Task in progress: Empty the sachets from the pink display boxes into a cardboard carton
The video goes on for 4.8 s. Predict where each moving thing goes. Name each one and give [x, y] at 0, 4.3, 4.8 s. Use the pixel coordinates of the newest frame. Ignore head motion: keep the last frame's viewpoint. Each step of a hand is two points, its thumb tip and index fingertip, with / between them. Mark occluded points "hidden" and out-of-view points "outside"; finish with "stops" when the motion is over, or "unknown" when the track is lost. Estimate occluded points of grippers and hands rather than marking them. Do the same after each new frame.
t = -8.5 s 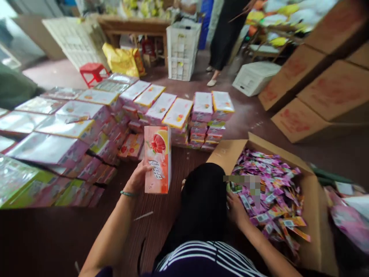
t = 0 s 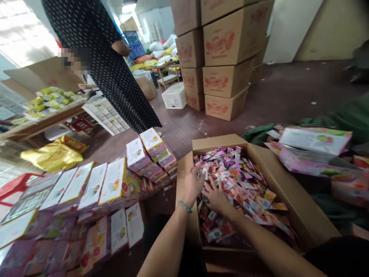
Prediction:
left hand: [203, 172]/[201, 166] outside outside
right hand: [204, 203]/[199, 190] outside outside

